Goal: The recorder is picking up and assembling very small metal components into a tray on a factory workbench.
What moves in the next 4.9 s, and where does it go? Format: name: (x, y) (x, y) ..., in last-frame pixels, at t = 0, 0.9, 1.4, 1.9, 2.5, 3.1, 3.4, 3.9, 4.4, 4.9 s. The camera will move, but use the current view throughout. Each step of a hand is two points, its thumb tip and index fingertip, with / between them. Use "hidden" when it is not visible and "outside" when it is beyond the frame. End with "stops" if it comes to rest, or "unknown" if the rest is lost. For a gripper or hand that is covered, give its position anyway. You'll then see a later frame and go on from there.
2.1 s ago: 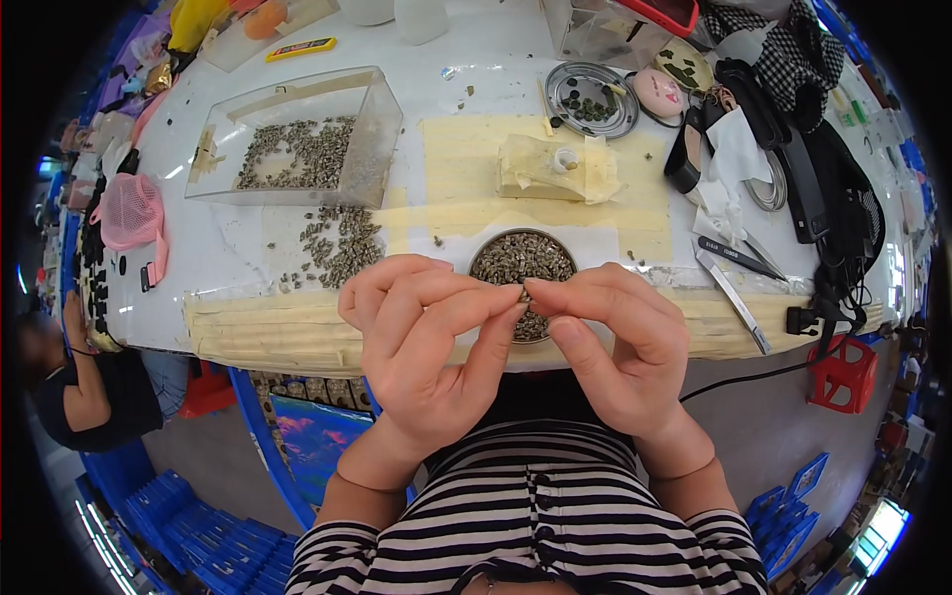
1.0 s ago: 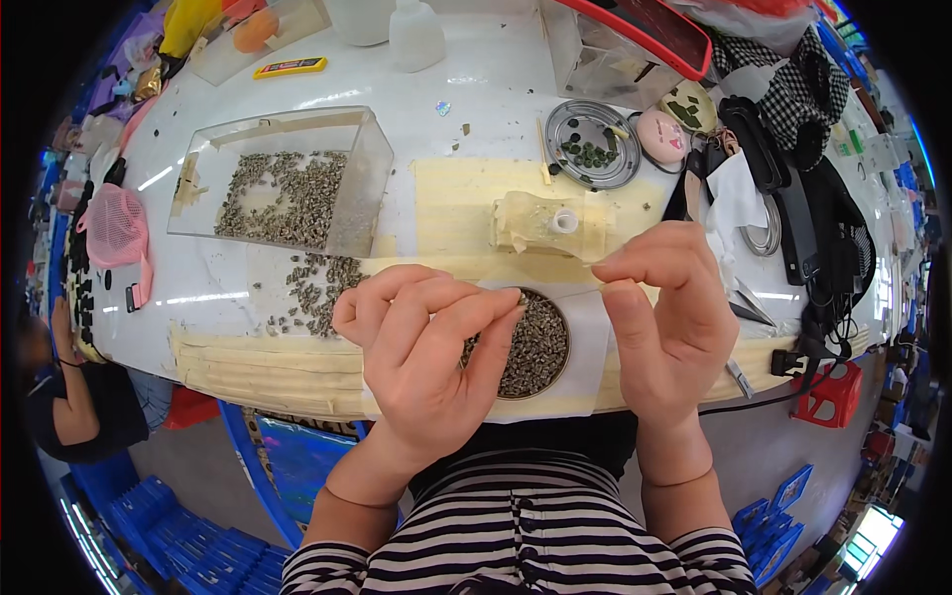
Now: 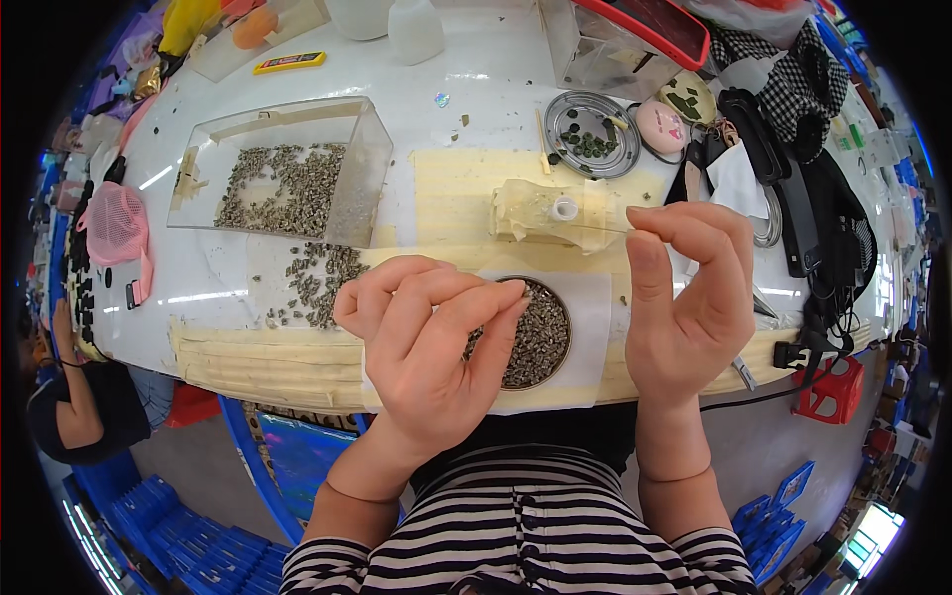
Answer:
tiny metal component: (527, 293) (530, 310) (540, 332) (541, 333) (538, 319) (536, 310) (529, 312) (534, 310) (523, 310) (535, 321)
thin needle applicator: (604, 228) (564, 193) stops
left hand: (506, 306)/(510, 291) (508, 321)/(518, 304) (524, 338)/(532, 327) (527, 340)/(534, 332) (524, 324)/(523, 319) (506, 313)/(514, 313) (509, 318)/(516, 312) (502, 315)/(506, 311) (510, 314)/(512, 309) (518, 328)/(524, 327)
right hand: (613, 234)/(636, 219) (537, 314)/(557, 311) (536, 331)/(555, 328) (542, 326)/(557, 323) (559, 321)/(564, 311) (538, 320)/(547, 301) (533, 326)/(546, 301) (536, 324)/(551, 306) (546, 320)/(563, 294) (651, 200)/(659, 197)

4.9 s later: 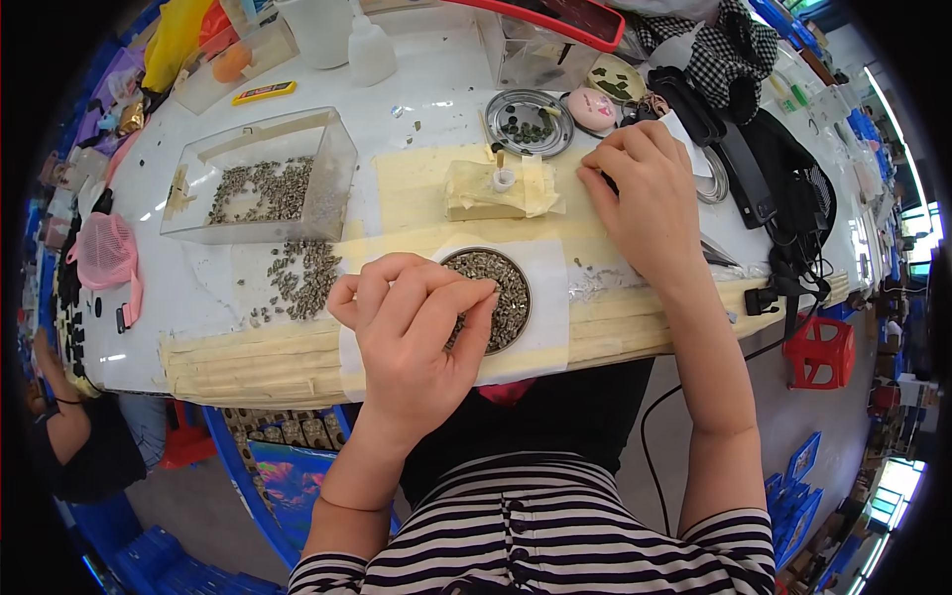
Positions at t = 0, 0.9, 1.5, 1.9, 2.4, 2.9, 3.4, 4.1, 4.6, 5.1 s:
tiny metal component: (495, 289) (494, 330) (496, 330) (496, 329) (503, 330) (504, 327) (503, 322) (488, 321) (502, 319) (505, 323)
left hand: (481, 300)/(484, 293) (483, 346)/(495, 324) (487, 350)/(492, 329) (488, 344)/(489, 334) (490, 346)/(495, 329) (487, 347)/(497, 319) (487, 342)/(493, 312) (478, 341)/(477, 319) (484, 331)/(487, 315) (492, 349)/(498, 326)
right hand: (592, 173)/(599, 170) (509, 337)/(493, 315) (505, 332)/(503, 318) (506, 330)/(505, 316) (513, 332)/(513, 319) (513, 332)/(516, 319) (511, 322)/(518, 312) (507, 328)/(510, 315) (514, 319)/(521, 309) (519, 343)/(518, 329)

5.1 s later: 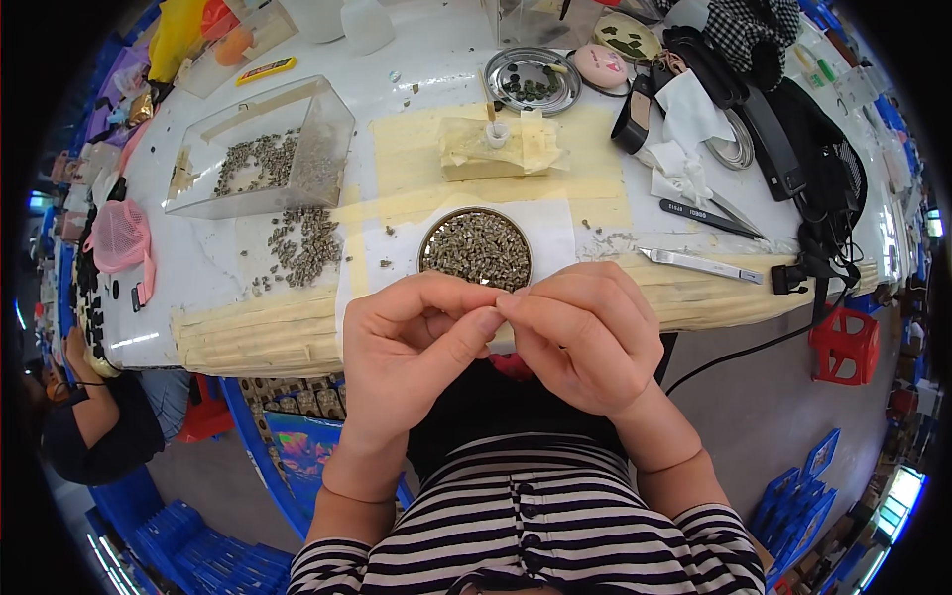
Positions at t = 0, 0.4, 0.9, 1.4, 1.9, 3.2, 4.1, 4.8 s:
tiny metal component: (502, 287) (505, 290) (508, 294) (500, 289) (501, 288) (505, 298) (501, 315) (498, 312)
left hand: (487, 316)/(493, 291) (492, 328)/(501, 302) (495, 312)/(490, 287) (485, 305)/(479, 284) (478, 303)/(479, 282) (492, 315)/(491, 298) (497, 331)/(490, 328) (491, 325)/(485, 322)

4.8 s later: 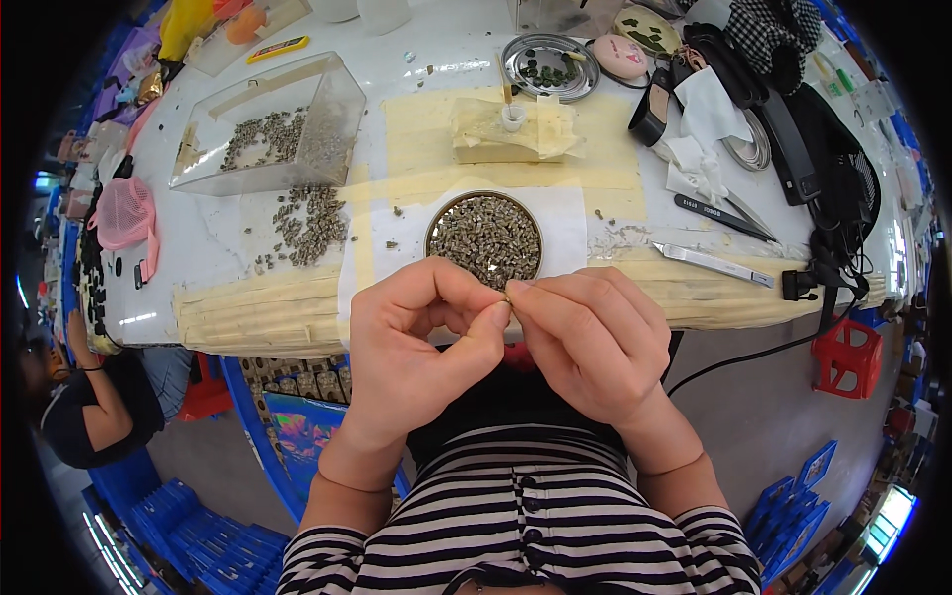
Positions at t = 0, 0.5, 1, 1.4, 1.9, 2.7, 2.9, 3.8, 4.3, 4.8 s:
tiny metal component: (507, 299) (511, 295) (511, 289) (517, 285) (520, 285) (513, 292) (512, 291) (510, 286) (502, 287) (504, 278)
left hand: (499, 312)/(493, 308) (500, 310)/(497, 302) (497, 304)/(499, 290) (503, 298)/(505, 281) (504, 300)/(507, 283) (502, 305)/(500, 294) (504, 305)/(501, 294) (501, 293)/(495, 286) (490, 288)/(490, 289) (491, 283)/(489, 284)
right hand: (534, 307)/(526, 282) (527, 295)/(526, 288) (523, 290)/(527, 273) (528, 288)/(533, 267) (530, 288)/(535, 267) (528, 299)/(526, 275) (528, 297)/(526, 277) (518, 291)/(519, 268) (514, 295)/(511, 268) (519, 281)/(517, 265)

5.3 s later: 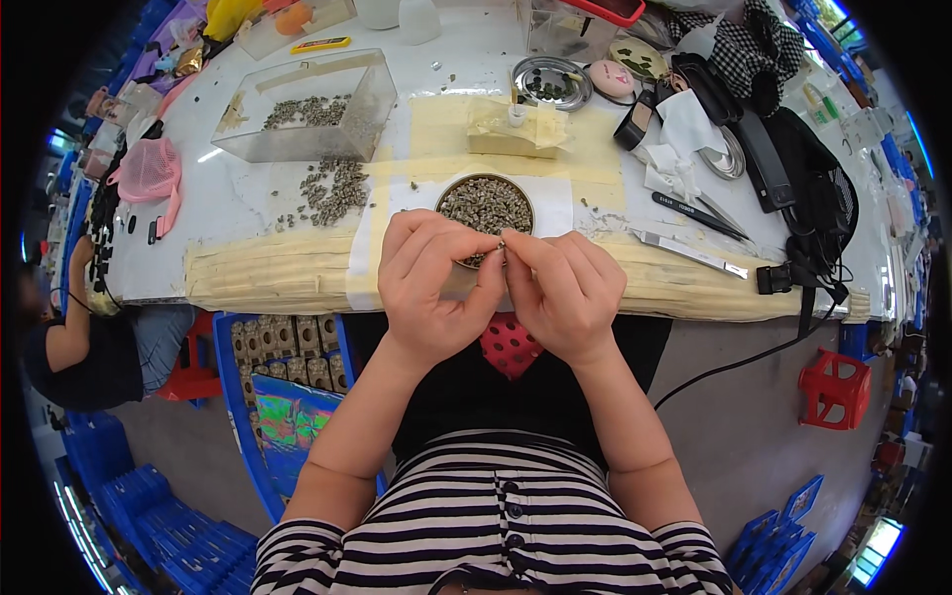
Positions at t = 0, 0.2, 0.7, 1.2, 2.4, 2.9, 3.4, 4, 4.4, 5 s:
tiny metal component: (503, 244) (503, 239) (507, 243) (507, 240) (546, 258) (551, 261) (547, 258) (535, 265) (547, 250) (548, 247)
left hand: (491, 248)/(488, 243) (490, 247)/(490, 243) (492, 249)/(493, 245) (492, 243)/(492, 242) (534, 261)/(535, 266) (545, 264)/(542, 272) (537, 264)/(538, 269) (525, 276)/(517, 278) (535, 256)/(535, 259) (532, 263)/(535, 248)
right hand: (515, 248)/(513, 230) (514, 247)/(513, 230) (517, 247)/(516, 230) (518, 245)/(517, 226) (559, 263)/(560, 244) (560, 266)/(563, 254) (549, 262)/(561, 254) (552, 267)/(554, 257) (552, 256)/(563, 250) (556, 247)/(560, 232)

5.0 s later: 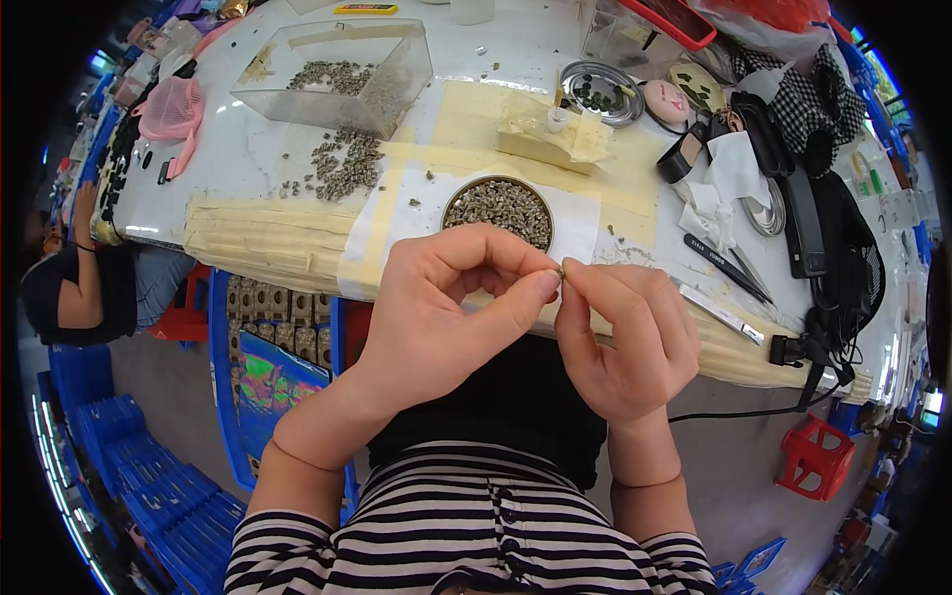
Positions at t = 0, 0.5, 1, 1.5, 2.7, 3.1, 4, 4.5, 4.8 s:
left hand: (540, 288)/(546, 271) (536, 283)/(541, 269) (525, 294)/(536, 281) (522, 276)/(536, 267) (537, 288)/(551, 273) (541, 285)/(546, 264) (496, 258)/(512, 234) (469, 273)/(476, 248) (440, 226)/(441, 203)
right hand: (570, 274)/(577, 261) (567, 279)/(576, 262) (558, 287)/(569, 277) (561, 279)/(567, 265) (566, 294)/(575, 262) (569, 285)/(578, 256) (515, 396)/(518, 385) (478, 365)/(475, 350) (497, 366)/(492, 348)

